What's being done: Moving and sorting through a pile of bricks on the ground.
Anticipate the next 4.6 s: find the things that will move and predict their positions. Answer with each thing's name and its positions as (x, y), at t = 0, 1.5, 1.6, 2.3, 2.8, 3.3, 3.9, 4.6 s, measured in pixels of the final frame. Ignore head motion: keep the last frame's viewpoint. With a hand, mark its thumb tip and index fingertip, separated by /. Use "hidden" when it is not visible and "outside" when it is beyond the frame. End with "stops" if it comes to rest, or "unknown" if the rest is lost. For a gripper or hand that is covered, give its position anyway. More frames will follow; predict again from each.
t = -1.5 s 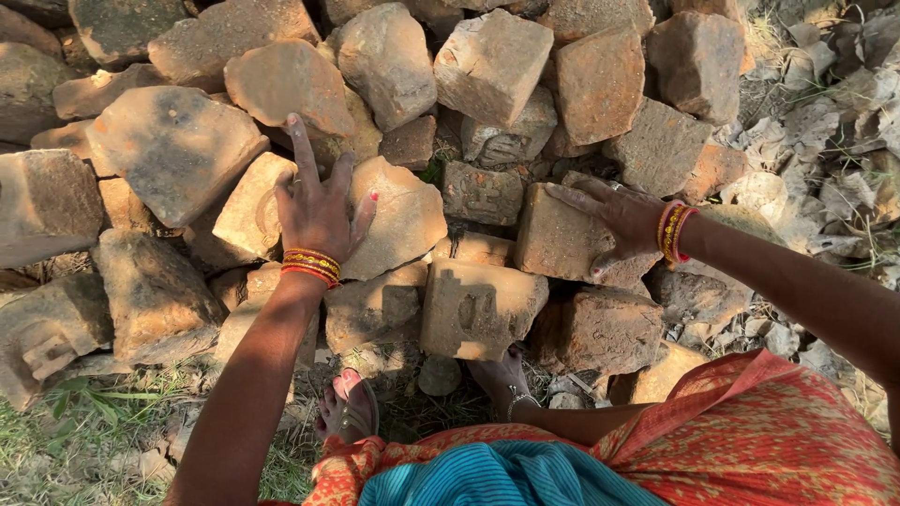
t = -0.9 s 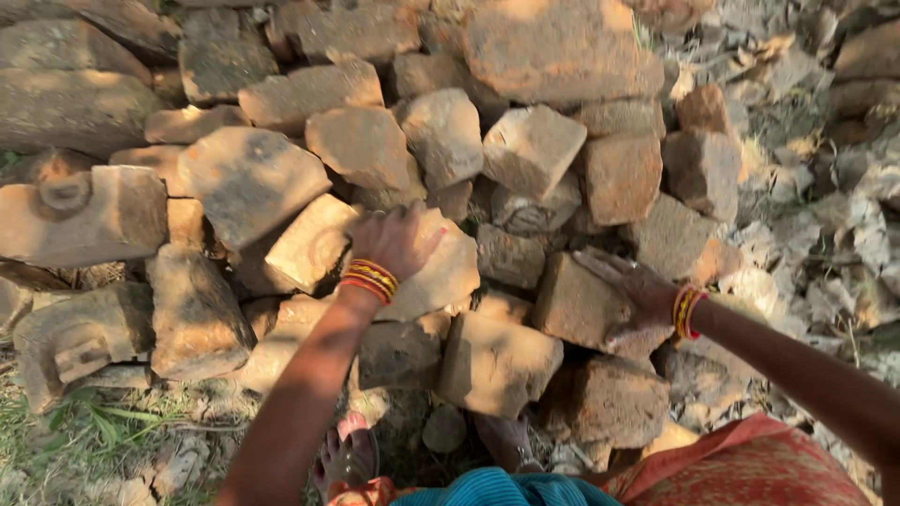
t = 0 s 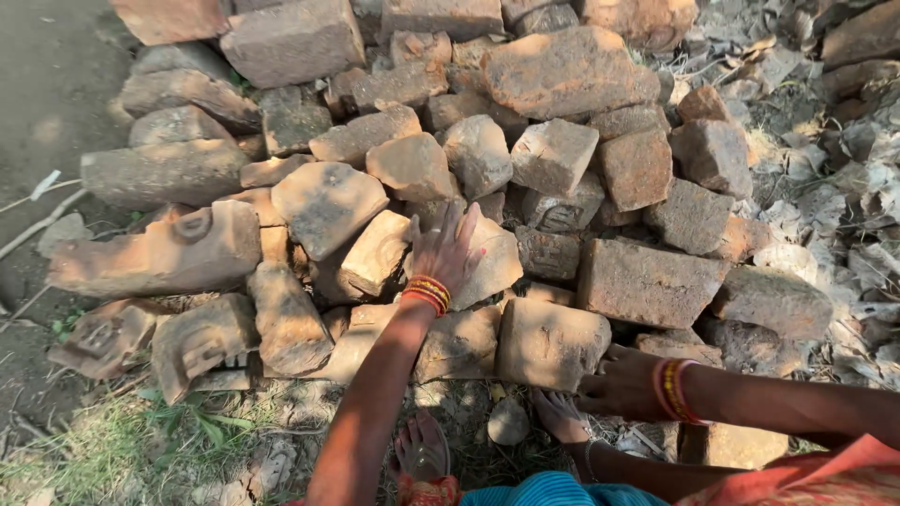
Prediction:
rough orange-brown half brick: (679, 350) (679, 350) (679, 350) (679, 350) (679, 350) (691, 375) (684, 367) (802, 424)
left hand: (483, 248)/(474, 205) (584, 305)/(575, 288) (591, 326)/(591, 297) (603, 313)/(611, 274) (587, 327)/(602, 283) (589, 339)/(604, 292) (582, 333)/(596, 287) (585, 333)/(601, 286)
right hand: (626, 414)/(583, 402) (629, 501)/(591, 481) outside/(597, 493) outside/(626, 479) (732, 457)/(706, 399) (693, 376)/(714, 332) (685, 376)/(712, 338) (810, 424)/(839, 398)

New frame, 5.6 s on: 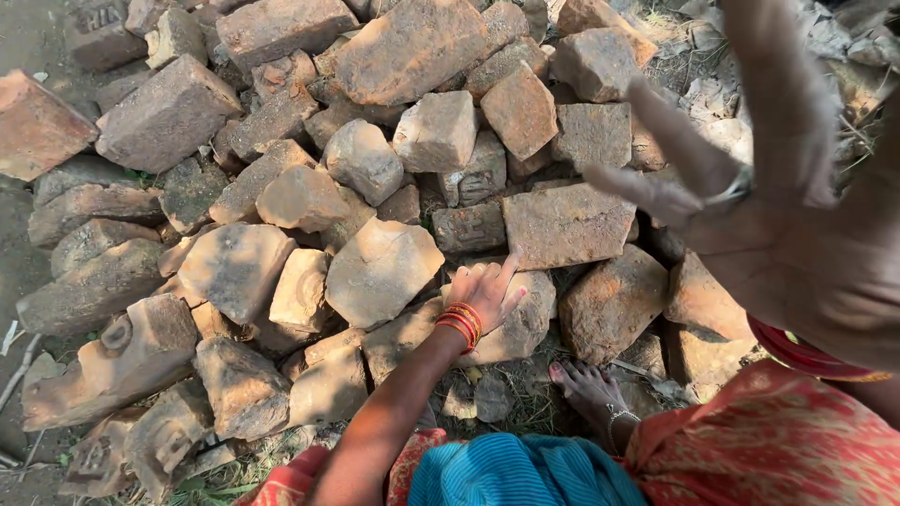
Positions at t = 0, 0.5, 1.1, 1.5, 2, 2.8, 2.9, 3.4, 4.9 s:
flat pale angular brick piece: (381, 270) (381, 270) (381, 270) (381, 270) (381, 270) (381, 270) (381, 270) (385, 263) (444, 224)
left hand: (521, 294)/(515, 253) (545, 289)/(542, 247) (537, 279)/(522, 261) (518, 290)/(503, 275) (519, 296)/(506, 272) (526, 345)/(502, 255) (507, 297)/(486, 231) (389, 240)/(351, 218) (440, 211)/(435, 164)
right hand: outside/(842, 52) (760, 243)/(636, 114) (559, 498)/(460, 404) (564, 428)/(502, 381) (584, 287)/(545, 204) (573, 273)/(540, 196) (572, 273)/(542, 196) (572, 275)/(542, 197) (584, 281)/(550, 204)

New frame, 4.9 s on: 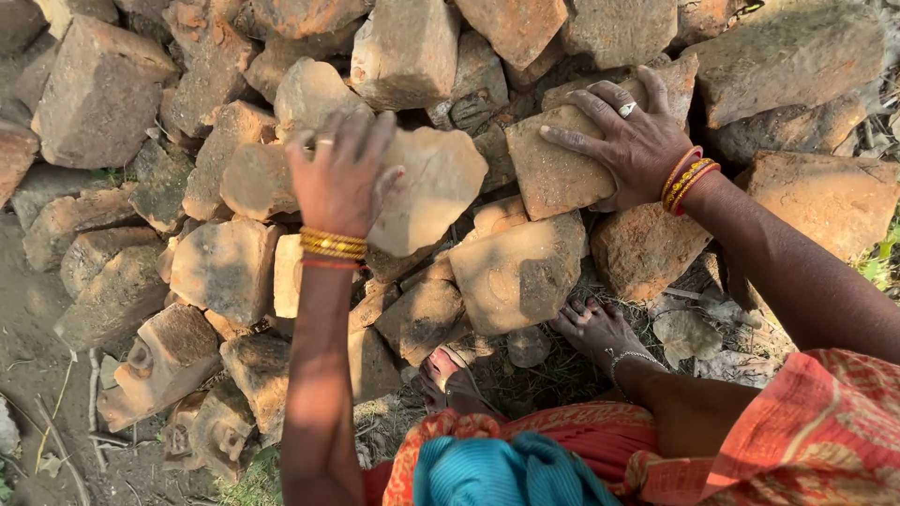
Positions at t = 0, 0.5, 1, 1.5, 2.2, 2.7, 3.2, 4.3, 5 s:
flat pale angular brick piece: (419, 190) (398, 178) stops
orange half brick with white patch: (512, 25) (512, 25) (512, 25) (512, 25) (512, 25) (512, 25) outside (502, 70) (502, 76)
left hand: (404, 183)/(379, 129) (496, 261)/(467, 202) (543, 330)/(517, 217) (537, 330)/(541, 229) (556, 303)/(535, 231) (559, 302)/(540, 232) (551, 302)/(533, 232) (550, 293)/(526, 225) (545, 283)/(528, 224)
right hand: (602, 219)/(541, 136) (602, 213)/(537, 131) (594, 213)/(541, 127) (590, 218)/(535, 129) (588, 223)/(526, 140) (614, 192)/(554, 134) (474, 26)/outside (512, 148)/(478, 93) (603, 211)/(519, 131)

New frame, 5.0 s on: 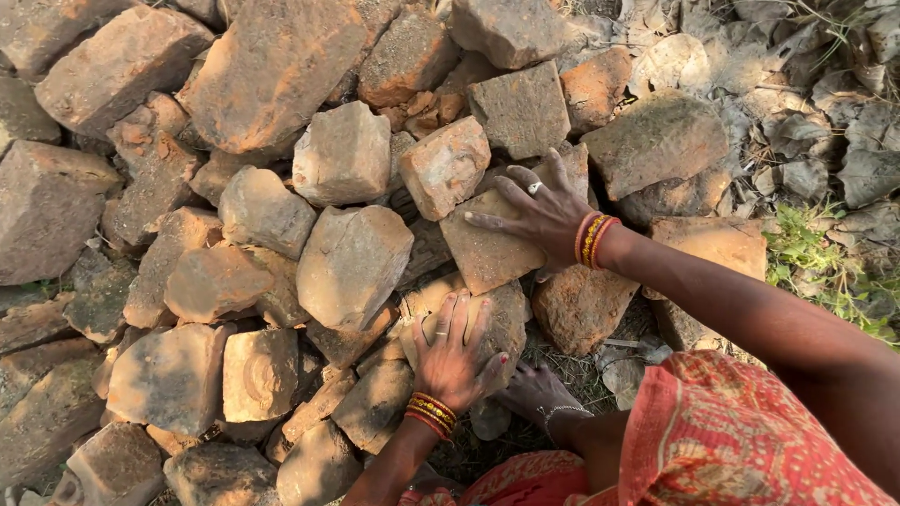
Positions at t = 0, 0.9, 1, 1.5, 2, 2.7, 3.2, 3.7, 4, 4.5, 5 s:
irregular orange-tan brick chunk: (217, 282) (217, 282) (217, 282) (217, 282) (217, 282) (217, 282) (217, 282) (217, 282) (257, 276) (247, 280) (176, 235)
left hand: (505, 356)/(483, 301) (499, 343)/(476, 288) (479, 323)/(455, 271) (375, 281)/(337, 248) (376, 279)/(336, 246) (373, 284)/(332, 251) (370, 280)/(339, 244) (235, 337)/(185, 257) (249, 325)/(218, 249) (262, 312)/(202, 259) (206, 268)/(132, 238)
right hand: (549, 283)/(465, 220) (546, 288)/(471, 222) (545, 290)/(468, 225) (529, 286)/(473, 211) (448, 239)/(405, 135) (440, 215)/(397, 125) (464, 253)/(435, 198) (477, 242)/(454, 191) (482, 241)/(457, 194) (481, 232)/(458, 187) (473, 233)/(449, 189)

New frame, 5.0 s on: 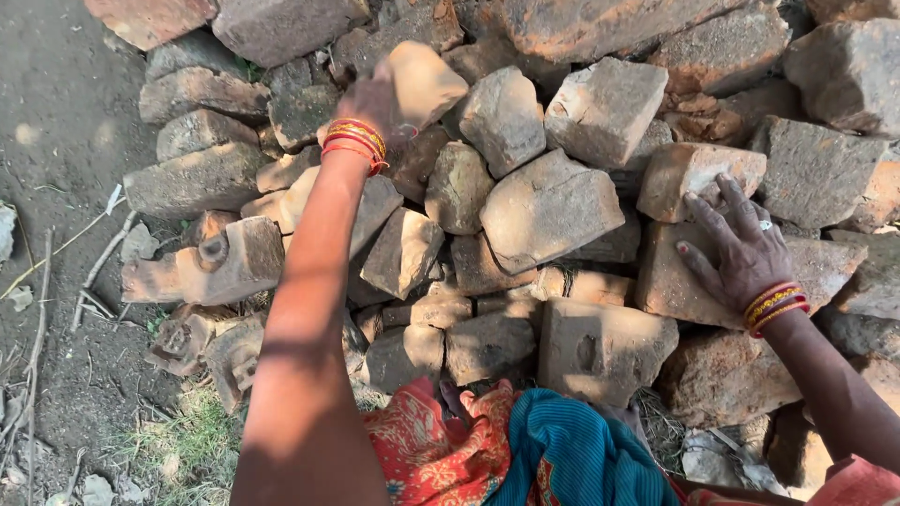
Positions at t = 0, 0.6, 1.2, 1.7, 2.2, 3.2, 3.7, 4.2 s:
irregular orange-tan brick chunk: (419, 84) (418, 110) stops
small yellowish stamped brick piece: (402, 253) (402, 253) (432, 265) (428, 262) (425, 288) stops
left hand: (412, 128)/(376, 63) (426, 249)/(428, 182) (438, 289)/(461, 215) (416, 293)/(433, 236) (497, 261)/(490, 185) (500, 284)/(518, 190) (448, 245)/(444, 169) outside

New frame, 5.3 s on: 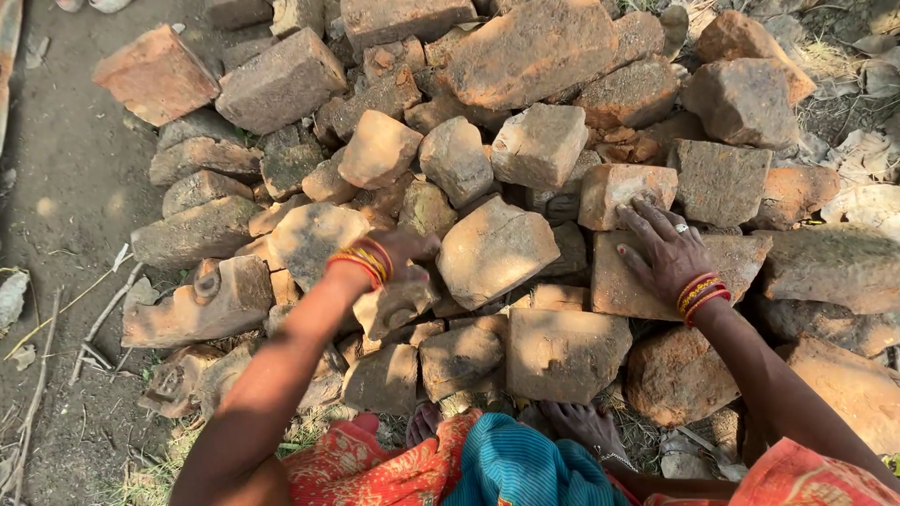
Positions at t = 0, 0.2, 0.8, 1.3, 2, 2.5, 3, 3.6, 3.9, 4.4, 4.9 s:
irregular orange-tan brick chunk: (378, 149) (378, 149) (378, 149) (378, 149) (378, 155) (355, 138) (375, 162) stops
pale grey-beige half brick: (540, 146) (540, 146) (540, 146) (540, 146) (540, 146) (540, 146) (540, 146) (540, 146) (540, 146) (549, 143) (565, 123)
left hand: (427, 280)/(426, 254) (418, 197)/(412, 146) (343, 66)/(327, 21) (406, 181)/(373, 111) (391, 177)/(363, 128) (353, 175)/(332, 101) (412, 208)/(406, 173) (471, 210)/(475, 171) (512, 190)/(538, 124) (523, 181)/(585, 98) (536, 185)/(599, 85)

